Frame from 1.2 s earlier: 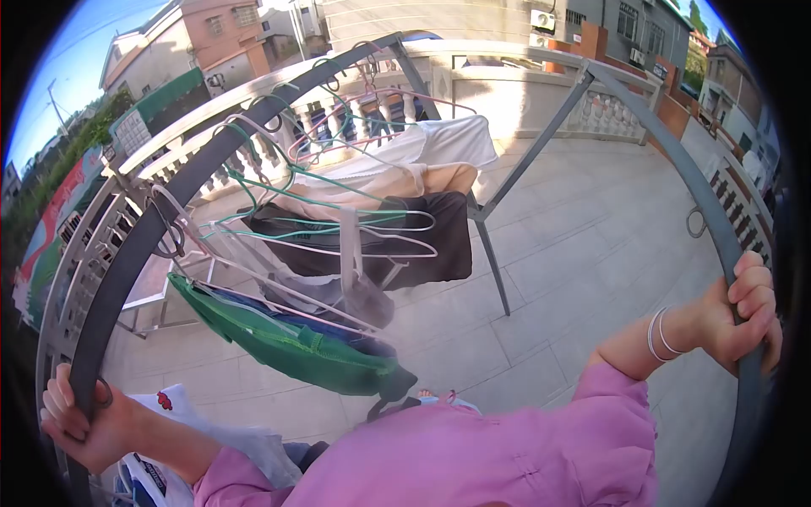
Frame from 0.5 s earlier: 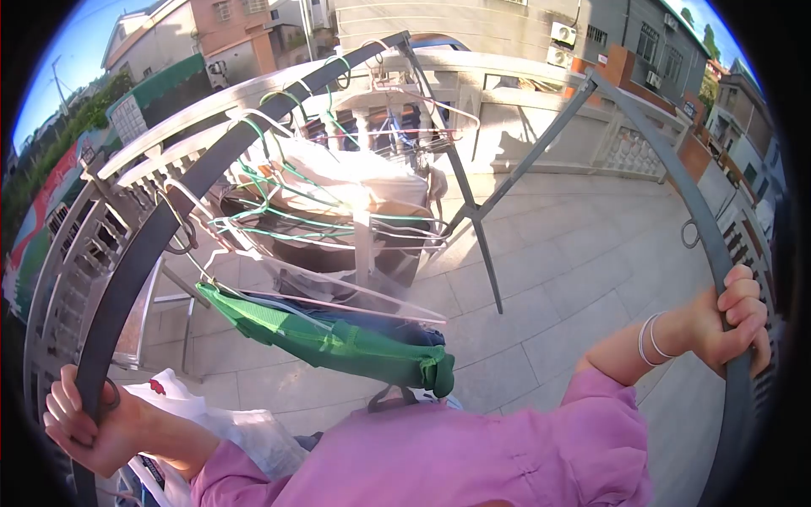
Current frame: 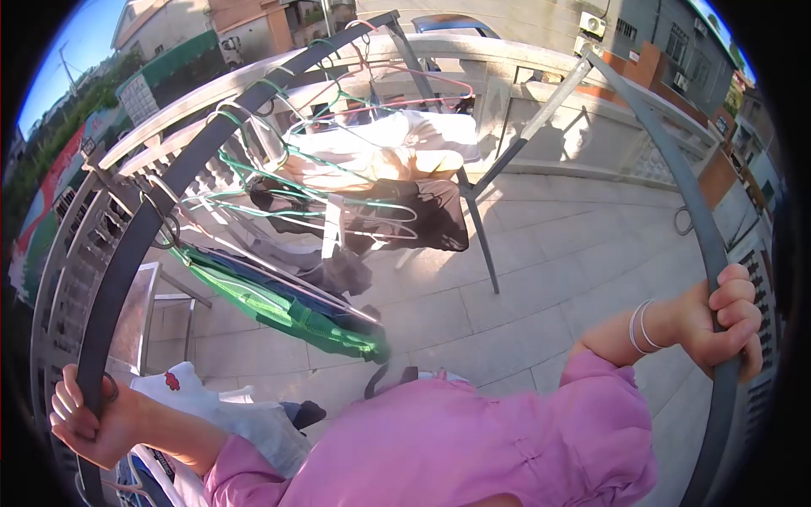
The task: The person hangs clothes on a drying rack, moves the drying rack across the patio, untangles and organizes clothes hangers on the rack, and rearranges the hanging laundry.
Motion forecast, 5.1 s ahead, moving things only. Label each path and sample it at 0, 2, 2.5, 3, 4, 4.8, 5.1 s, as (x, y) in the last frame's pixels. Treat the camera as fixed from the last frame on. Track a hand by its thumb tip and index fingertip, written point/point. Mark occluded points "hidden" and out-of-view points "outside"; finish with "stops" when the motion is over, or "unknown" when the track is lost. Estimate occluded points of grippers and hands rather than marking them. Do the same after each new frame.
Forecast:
gray metal drying rack: (469, 191) outside stops
green shirt on a hanger: (281, 311) (281, 311) (281, 311) (281, 311) (307, 370) (345, 377) (492, 449)
denim shorts on a hanger: (310, 299) (310, 299) (310, 299) (310, 299) (349, 337) (421, 374) (473, 416)

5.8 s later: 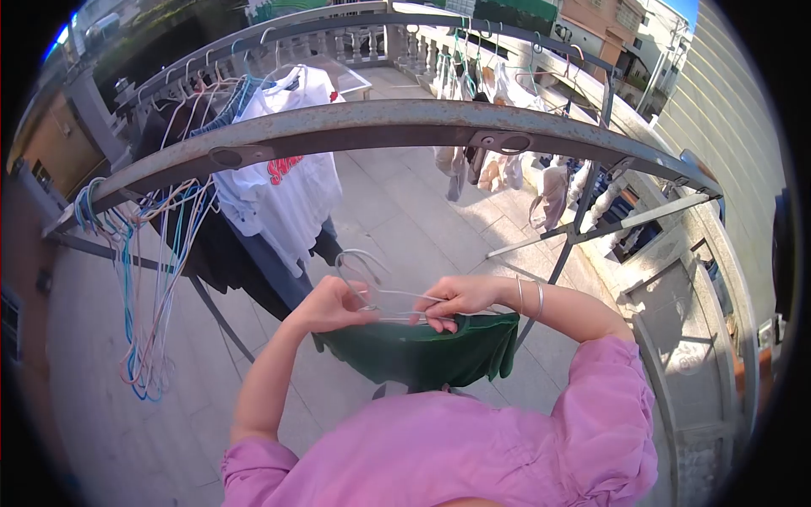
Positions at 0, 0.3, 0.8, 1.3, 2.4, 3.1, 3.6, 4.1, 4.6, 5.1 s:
green shirt on a hanger: (421, 352) (408, 361) (379, 366) (507, 288) (608, 260) stops
denim shorts on a hanger: (426, 345) (427, 391) (332, 336) (390, 340) (394, 324) (545, 315) (433, 203) stops
pale bra on a green hanger: (454, 150) (454, 150) (454, 150) (454, 150) (454, 150) (454, 150) (454, 150) (454, 150) (454, 150) (434, 120)
left hand: (370, 321)/(361, 311) (387, 338)/(374, 344) (358, 307)/(355, 300) (368, 304)/(366, 293) (457, 282)/(454, 257) (404, 386)/(425, 379) (363, 383)/(376, 377) (297, 358)/(304, 352) (318, 327)/(324, 322) (319, 332)/(325, 328)
right hand: (428, 317)/(416, 324) (407, 311)/(400, 302) (370, 330)/(369, 333) (603, 289)/(599, 286) (465, 325)/(467, 320) (650, 277)/(652, 275) (513, 252)/(514, 242) (463, 58)/(475, 65) (463, 76)/(479, 77) (449, 65)/(452, 69)

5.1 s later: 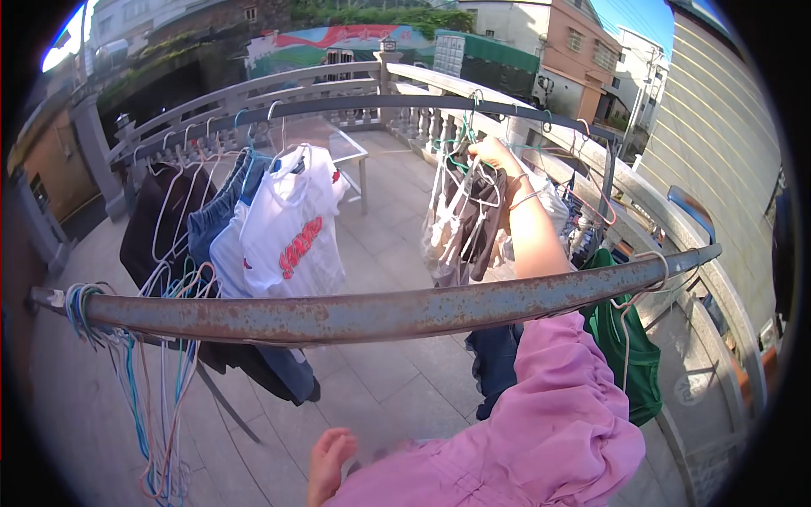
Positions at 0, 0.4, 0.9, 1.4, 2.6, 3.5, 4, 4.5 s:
pale bra on a green hanger: (450, 215) (434, 207) (434, 207) (437, 207) (422, 221) (405, 231) (384, 223) (416, 230)
right hand: (466, 153)/(468, 158) (471, 153)/(467, 160) (495, 154)/(495, 160) (465, 165)/(469, 161) (418, 130)/(417, 135) (403, 162)/(402, 170) (394, 186)/(392, 190) (428, 158)/(419, 161)

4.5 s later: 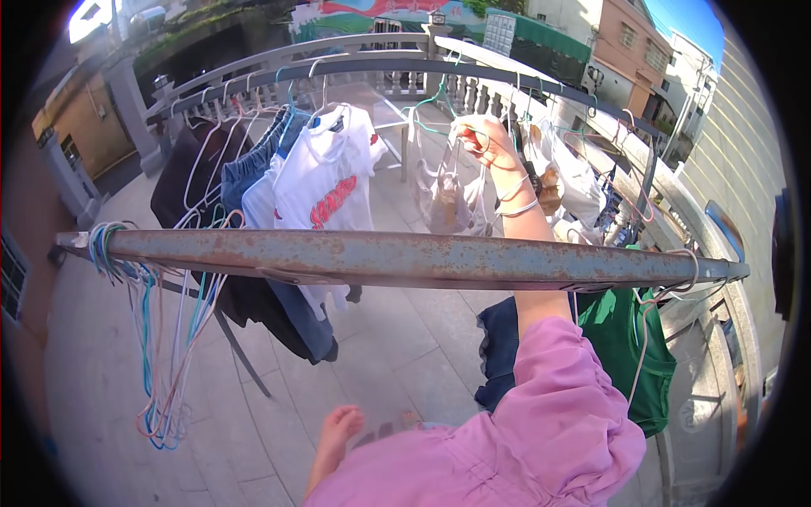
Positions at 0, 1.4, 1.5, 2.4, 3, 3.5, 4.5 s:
pale bra on a green hanger: (450, 196) (378, 423) (380, 422) (318, 373) (285, 377) (305, 374) (299, 360)
gray bra on a white hanger: (479, 209) (479, 209) (479, 209) (478, 206) (457, 199) (439, 286) (421, 472)
left hand: (352, 413)/(357, 409) (313, 410)/(315, 404) (305, 428)/(310, 424) (195, 402)/(220, 395) (225, 409)/(242, 397) (231, 422)/(224, 380) (295, 501)/(293, 498)
right hand: (467, 124)/(459, 126) (455, 377)/(457, 374) (448, 389)/(450, 384) (512, 171)/(515, 176) (501, 143)/(504, 144) (483, 256)/(487, 251) (557, 431)/(549, 428)

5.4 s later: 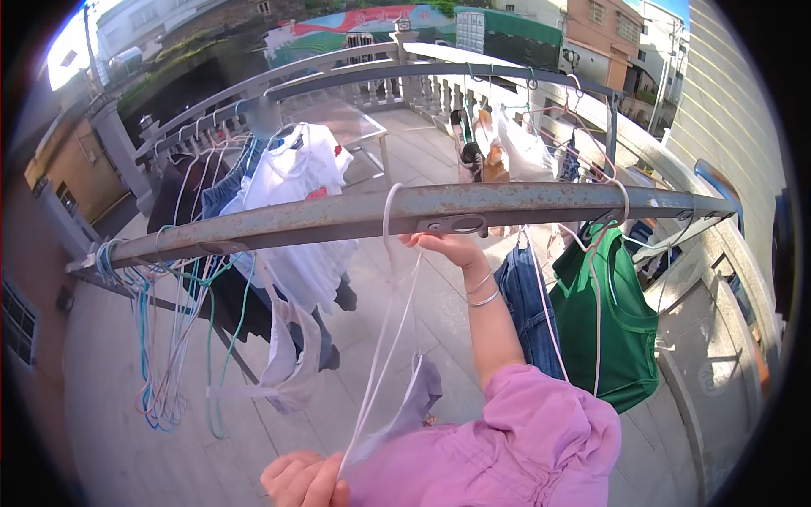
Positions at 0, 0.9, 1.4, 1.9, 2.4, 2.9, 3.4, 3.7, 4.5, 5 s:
gray bra on a white hanger: (399, 387) (432, 357) stops
purple wire hanger: hidden hidden hidden hidden hidden (153, 353) (122, 340) (100, 330) (70, 331) (70, 331)
white wire hanger: hidden hidden hidden hidden hidden (160, 324) (160, 324) (160, 324) (160, 324) (146, 310)
left hand: (339, 476)/(338, 463) (337, 461)/(331, 444) (266, 485)/(265, 477) (215, 448)/(208, 439) (119, 417)/(97, 405) (136, 314)/(152, 311) (121, 313)/(133, 326) (98, 308)/(111, 319) (102, 332)/(105, 326) (134, 320)/(141, 328)
right hand: (420, 232)/(415, 233) (454, 153)/(463, 141) (458, 198)/(471, 184) (496, 436)/(494, 432) (335, 477)/(320, 474) (227, 482)/(212, 477) (190, 458)/(174, 454) (190, 446)/(176, 444) (199, 433)/(187, 429) (198, 433)/(187, 429)

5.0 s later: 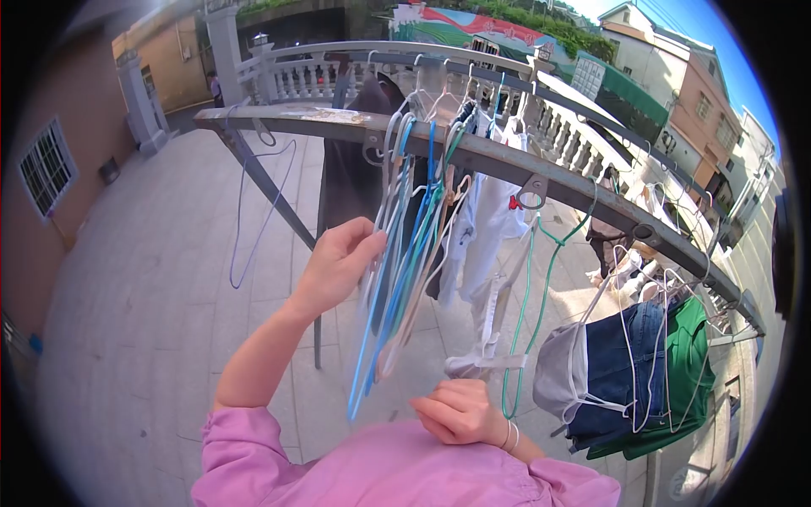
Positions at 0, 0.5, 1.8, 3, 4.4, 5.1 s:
white wire hanger: (380, 228) (319, 235) (267, 190) stops
pale gray wire hanger: (393, 234) (393, 234) (389, 222) (288, 228) (284, 220) (284, 220)
light blue hanger: (380, 292) (380, 292) (380, 292) (380, 292) (365, 281) (384, 285)
left hand: (382, 236)/(380, 250) (309, 202)/(322, 218) (385, 238)/(382, 247) (273, 191)/(279, 207) (384, 230)/(379, 252) (392, 256)/(378, 248)
right hand: (426, 409)/(422, 403) (428, 405)/(421, 398) (424, 391)/(419, 384) (420, 385)/(414, 380) (430, 384)/(427, 377) (424, 387)/(420, 381)

